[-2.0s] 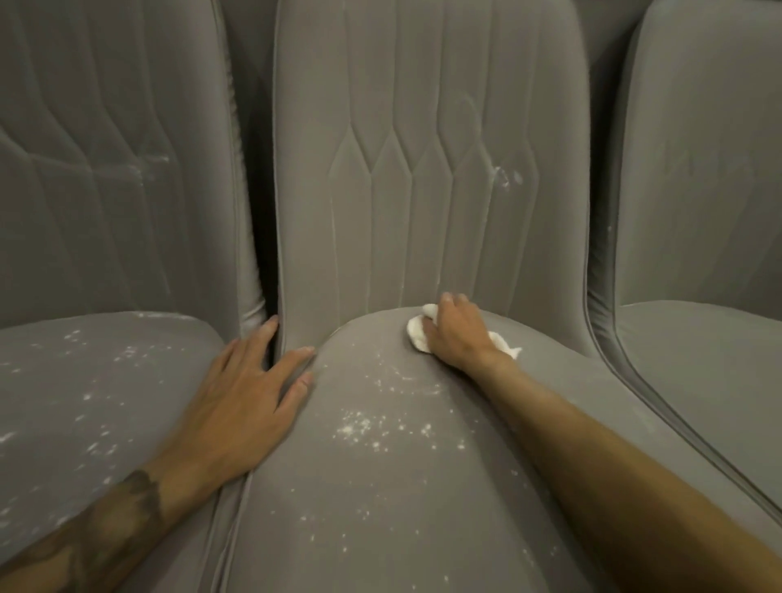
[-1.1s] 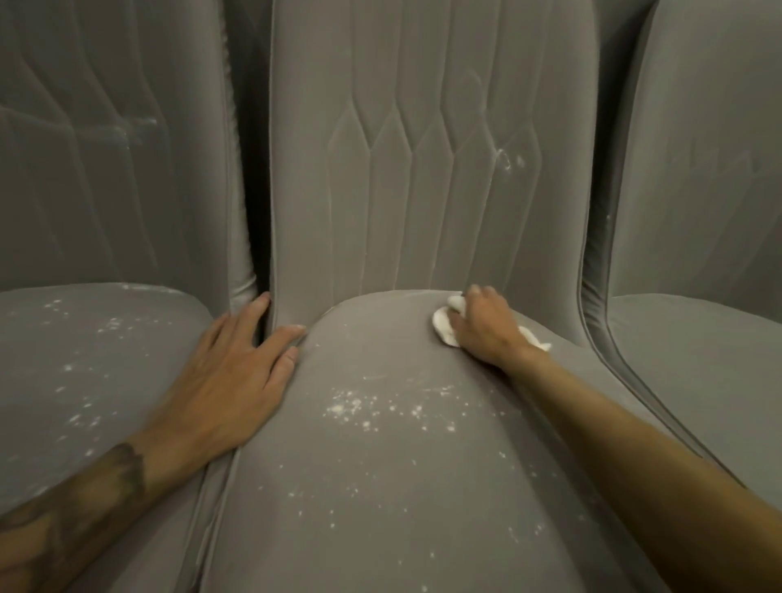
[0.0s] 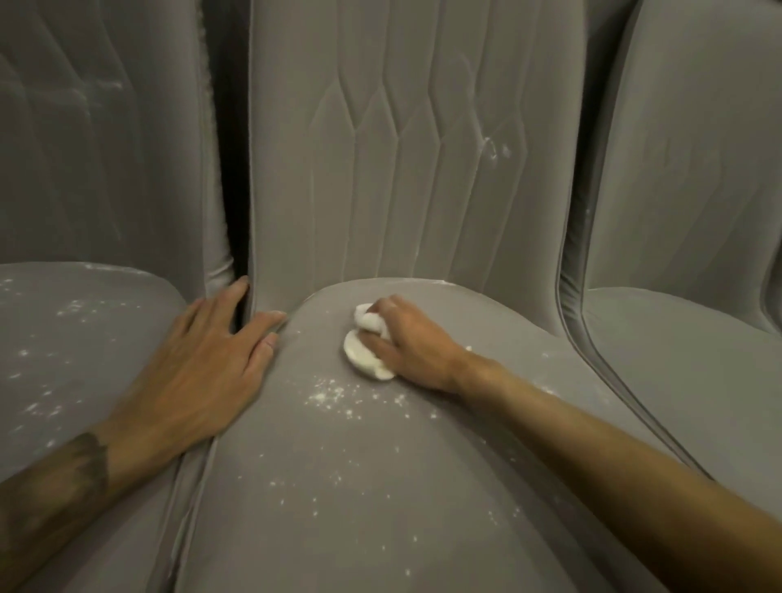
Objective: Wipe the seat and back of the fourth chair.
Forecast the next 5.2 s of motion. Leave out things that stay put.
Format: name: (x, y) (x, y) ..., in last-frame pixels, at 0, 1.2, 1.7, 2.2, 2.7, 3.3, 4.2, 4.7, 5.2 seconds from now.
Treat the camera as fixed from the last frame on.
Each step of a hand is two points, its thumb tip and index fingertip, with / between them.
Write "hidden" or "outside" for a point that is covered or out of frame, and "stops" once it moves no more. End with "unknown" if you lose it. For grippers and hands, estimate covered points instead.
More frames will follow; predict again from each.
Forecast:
white cleaning cloth: (368, 342) (291, 364) (296, 370) (307, 333) (325, 338) (297, 395) (281, 402) (258, 405) (257, 398)
left hand: (265, 337)/(272, 318) (237, 345)/(262, 317) (233, 347)/(255, 308) (229, 347)/(255, 307) (230, 346)/(253, 309) (233, 349)/(254, 307) (234, 348)/(256, 310) (235, 344)/(255, 307) (233, 343)/(255, 303)
right hand: (364, 333)/(372, 334) (282, 350)/(285, 347) (282, 362)/(290, 351) (302, 318)/(314, 311) (324, 320)/(336, 320) (285, 386)/(295, 375) (272, 388)/(284, 375) (242, 393)/(253, 381) (236, 385)/(251, 369)

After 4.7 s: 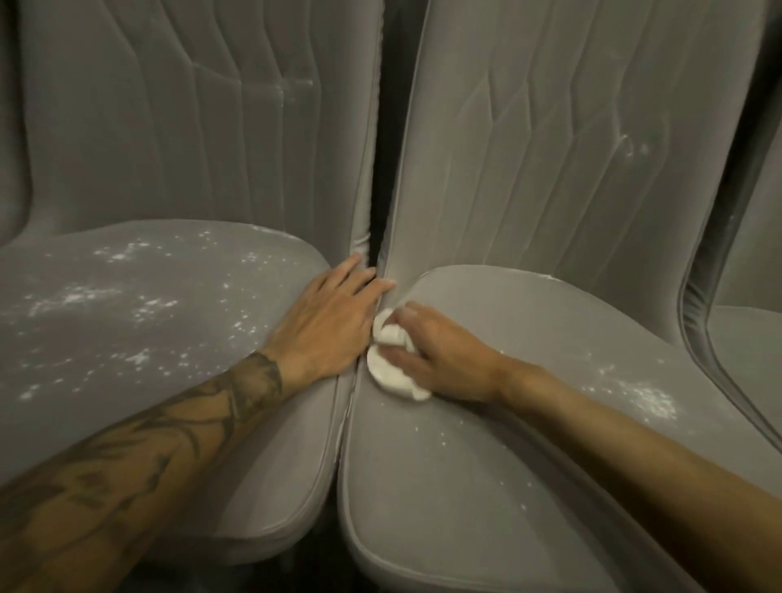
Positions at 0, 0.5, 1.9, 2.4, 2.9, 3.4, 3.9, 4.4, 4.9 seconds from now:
white cleaning cloth: (392, 355) (391, 349) (434, 371) (478, 340) (456, 369) (482, 373) (549, 373) (593, 351) (624, 347)
left hand: (373, 303)/(389, 275) (372, 302)/(390, 271) (385, 308)/(392, 274) (385, 308)/(390, 274) (385, 309)/(391, 275) (382, 312)/(390, 279) (386, 312)/(386, 285) (388, 314)/(387, 285) (381, 313)/(384, 285)
right hand: (383, 342)/(388, 335) (378, 335)/(387, 325) (419, 364)/(424, 350) (465, 331)/(472, 324) (443, 359)/(450, 355) (470, 367)/(476, 361) (536, 361)/(538, 354) (584, 341)/(587, 339) (611, 339)/(615, 343)

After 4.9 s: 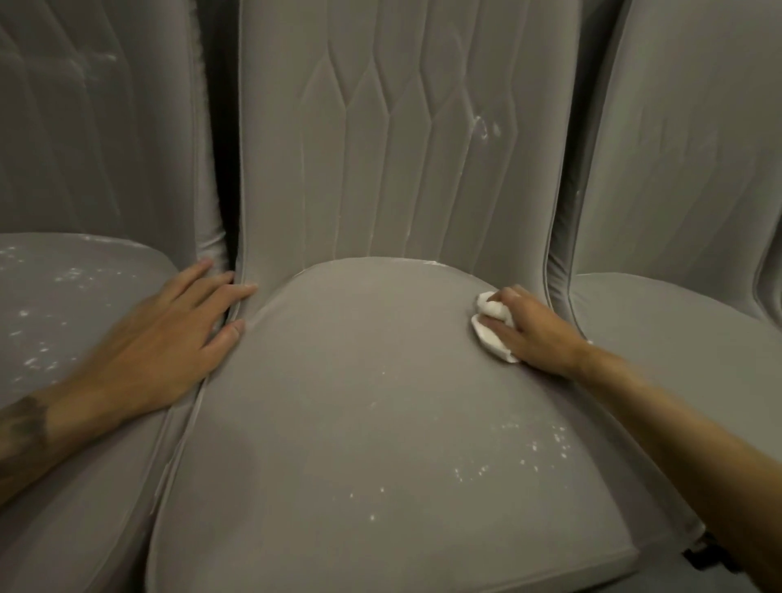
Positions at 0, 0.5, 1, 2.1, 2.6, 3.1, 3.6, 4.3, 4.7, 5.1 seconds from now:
white cleaning cloth: (492, 325) (508, 352) (547, 347) (546, 356) (494, 411) (378, 408) (448, 399) (496, 445) (547, 424) (578, 393)
right hand: (480, 319)/(485, 323) (497, 342)/(520, 350) (547, 338)/(561, 353) (543, 344)/(551, 360) (477, 398)/(486, 395) (364, 391)/(369, 378) (440, 384)/(440, 377) (481, 432)/(484, 429) (542, 407)/(557, 424) (579, 384)/(578, 400)

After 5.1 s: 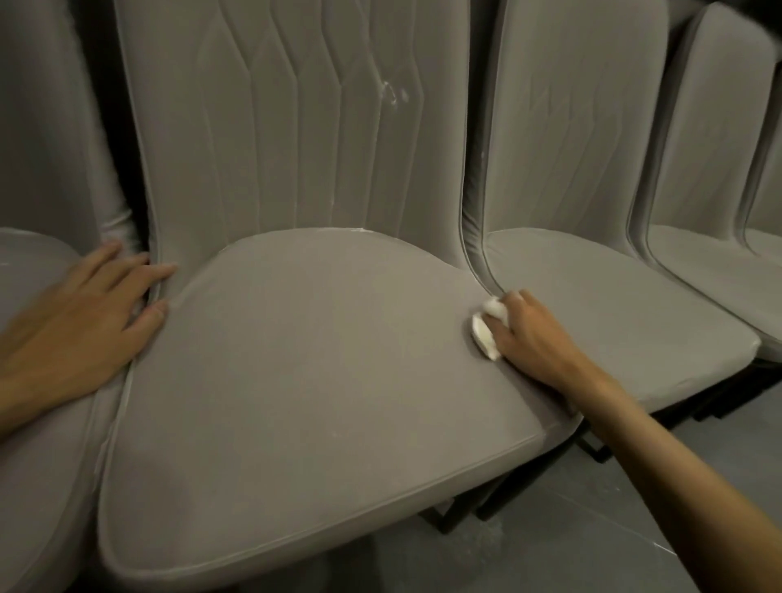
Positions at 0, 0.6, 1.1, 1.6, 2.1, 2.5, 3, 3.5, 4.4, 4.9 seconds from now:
white cleaning cloth: (489, 328) (431, 397) (312, 434) (177, 497) (145, 332) (114, 401) (101, 446) (124, 557) (342, 498) (534, 427)
left hand: (158, 298)/(160, 263) (162, 295)/(162, 266) (160, 297)/(163, 262) (146, 298)/(160, 269) (107, 288)/(128, 271) (117, 285)/(136, 275) (127, 286)/(137, 274) (170, 313)/(144, 275) (194, 315)/(172, 293) (199, 317)/(173, 295)
right hand: (490, 320)/(489, 333) (423, 381)/(430, 367) (303, 413)/(307, 394) (166, 468)/(179, 433) (147, 300)/(172, 287) (98, 371)/(126, 368) (92, 404)/(104, 394) (108, 543)/(120, 527) (340, 478)/(338, 532) (532, 413)/(545, 437)

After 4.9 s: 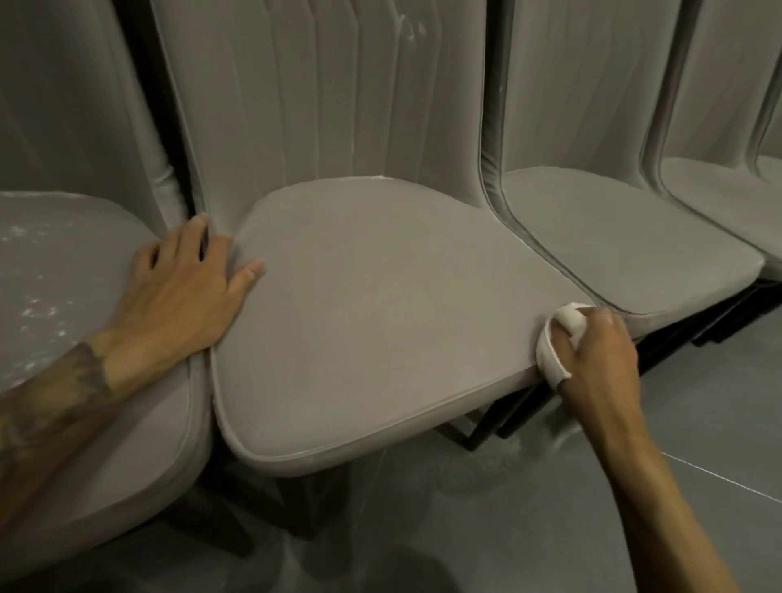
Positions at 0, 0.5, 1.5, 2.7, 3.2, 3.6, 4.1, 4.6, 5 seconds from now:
white cleaning cloth: (561, 340) (557, 295) (441, 197) (317, 198) (273, 223) (268, 213) (328, 198) (255, 222) (301, 112)
left hand: (257, 261)/(226, 246) (257, 266)/(229, 247) (253, 256)/(225, 253) (246, 267)/(226, 251) (249, 265)/(225, 250) (244, 265)/(222, 250) (239, 258)/(227, 245) (205, 214)/(216, 213) (220, 43)/outside
right hand: (559, 328)/(571, 346) (558, 280)/(568, 282) (440, 180)/(443, 181) (295, 190)/(289, 187) (276, 224)/(256, 204) (256, 207)/(255, 204) (327, 193)/(321, 196) (256, 206)/(242, 195) (309, 99)/(296, 81)

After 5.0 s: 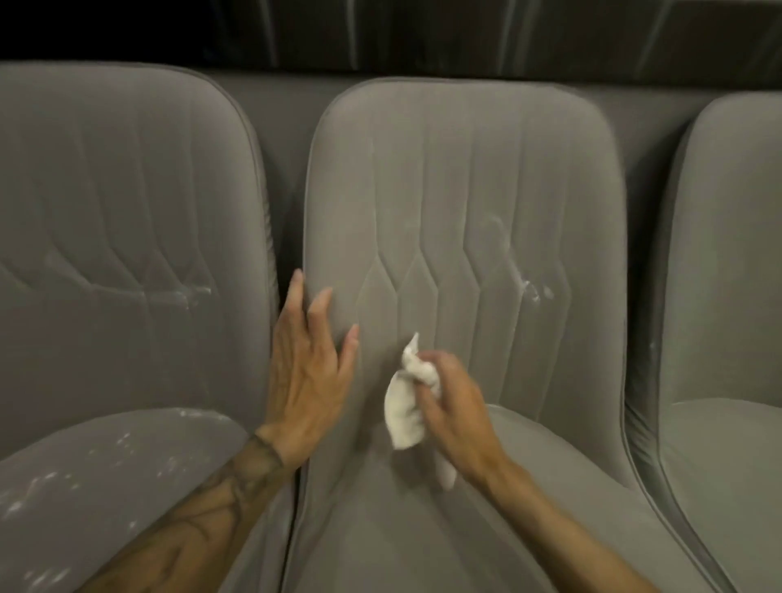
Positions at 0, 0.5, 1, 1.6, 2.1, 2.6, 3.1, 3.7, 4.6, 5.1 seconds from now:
white cleaning cloth: (411, 391) (556, 141) (550, 184) (548, 199) (548, 225) (542, 253) (539, 287) (532, 242) (535, 175) (500, 185)
left hand: (350, 332)/(322, 297) (354, 263)/(325, 212) stops
right hand: (421, 378)/(411, 361) (550, 142)/(559, 107) (538, 182)/(551, 167) (506, 221)/(551, 173) (515, 233)/(546, 208) (515, 247)/(539, 235) (516, 284)/(528, 266) (514, 244)/(530, 226) (515, 160)/(543, 153) (479, 172)/(503, 165)

